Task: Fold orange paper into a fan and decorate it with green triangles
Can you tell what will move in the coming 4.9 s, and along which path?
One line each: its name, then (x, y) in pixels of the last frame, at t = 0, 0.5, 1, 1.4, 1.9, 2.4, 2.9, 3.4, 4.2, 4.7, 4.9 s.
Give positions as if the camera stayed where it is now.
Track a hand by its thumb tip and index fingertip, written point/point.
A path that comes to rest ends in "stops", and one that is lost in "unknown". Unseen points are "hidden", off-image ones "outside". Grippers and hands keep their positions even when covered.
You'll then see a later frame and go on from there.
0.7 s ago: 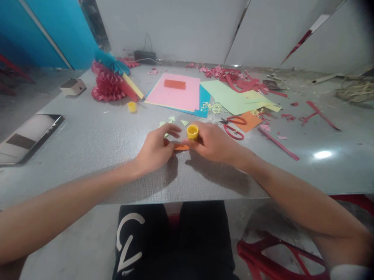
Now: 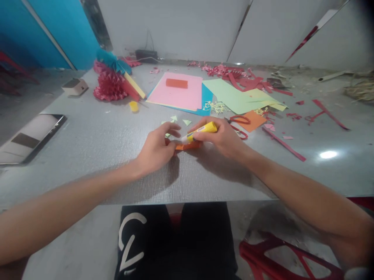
pleated orange paper fan: (187, 146) (182, 147) (185, 147) (187, 146) (188, 144) (189, 138) (188, 126) (190, 121) (188, 129) stops
yellow glue stick: (200, 131) (199, 143) (204, 143) (210, 136) (207, 119) (213, 111) (209, 114) (212, 109) stops
left hand: (175, 144)/(180, 131) (176, 142)/(179, 130) (175, 144)/(179, 131) (174, 144)/(179, 131) (172, 142)/(178, 129) (174, 138)/(177, 130) (174, 127)/(172, 120) (177, 125)/(172, 117) (189, 137)/(186, 126) stops
right hand: (192, 135)/(194, 133) (195, 147)/(194, 145) (204, 146)/(200, 154) (209, 139)/(204, 148) (208, 112)/(207, 109) (210, 113)/(215, 97) (201, 122)/(212, 96) (199, 131)/(202, 116) (194, 133)/(193, 129) (192, 136)/(191, 131) (190, 138)/(189, 132)

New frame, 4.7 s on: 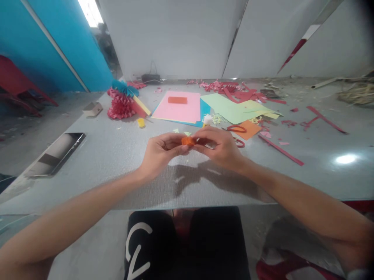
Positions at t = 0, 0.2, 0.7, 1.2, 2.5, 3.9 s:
pleated orange paper fan: (188, 141) (188, 142) (187, 143) (187, 145) hidden (188, 161)
left hand: (189, 147)/(187, 139) (190, 149)/(188, 140) (189, 147)/(188, 141) (190, 149)/(188, 142) (189, 150)/(188, 152) (190, 153)/(192, 151)
right hand: (192, 146)/(190, 142) (190, 148)/(189, 143) (189, 149)/(188, 145) (190, 151)/(187, 149) (189, 151)/(195, 159) (185, 154)/(203, 177)

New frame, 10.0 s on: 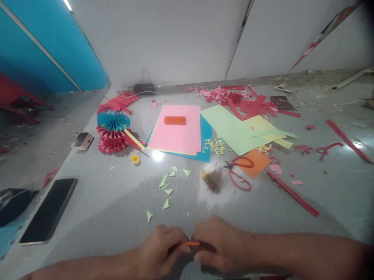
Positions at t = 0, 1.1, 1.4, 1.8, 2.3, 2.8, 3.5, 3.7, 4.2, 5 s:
pleated orange paper fan: (193, 244) (192, 246) (190, 244) (190, 243) (186, 238) (183, 226) (181, 211) (184, 208) (189, 204) (188, 204)
right hand: (192, 259)/(198, 254) (194, 258)/(199, 255) (190, 253)/(197, 250) (188, 251)/(198, 249) (189, 244)/(198, 247) (190, 227)/(200, 239) (190, 210)/(199, 220) (190, 207)/(198, 218) (192, 200)/(198, 212) (192, 202)/(200, 211)

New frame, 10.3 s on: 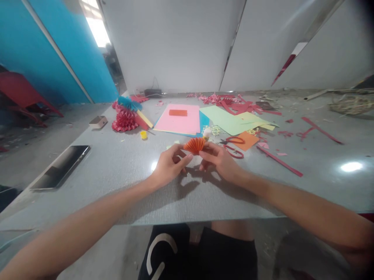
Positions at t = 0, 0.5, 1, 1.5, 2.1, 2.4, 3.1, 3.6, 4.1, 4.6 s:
pleated orange paper fan: (195, 145) (196, 146) (201, 152) (199, 159) (196, 156) (192, 160) (189, 172) (191, 172) (198, 165) (196, 163)
left hand: (194, 156)/(190, 152) (192, 158)/(189, 157) (184, 157)/(188, 153) (188, 151)/(190, 149) (188, 151)/(186, 149) (185, 149)/(185, 155) (185, 148)/(186, 153) (185, 148)/(187, 154) (195, 166)/(194, 155) (195, 167)/(195, 156)
right hand: (197, 151)/(196, 150) (200, 149)/(198, 147) (203, 158)/(205, 147) (204, 162)/(202, 153) (201, 148)/(197, 146) (197, 158)/(192, 153) (196, 168)/(188, 164) (197, 165)/(191, 165) (199, 158)/(194, 159) (195, 168)/(195, 157)

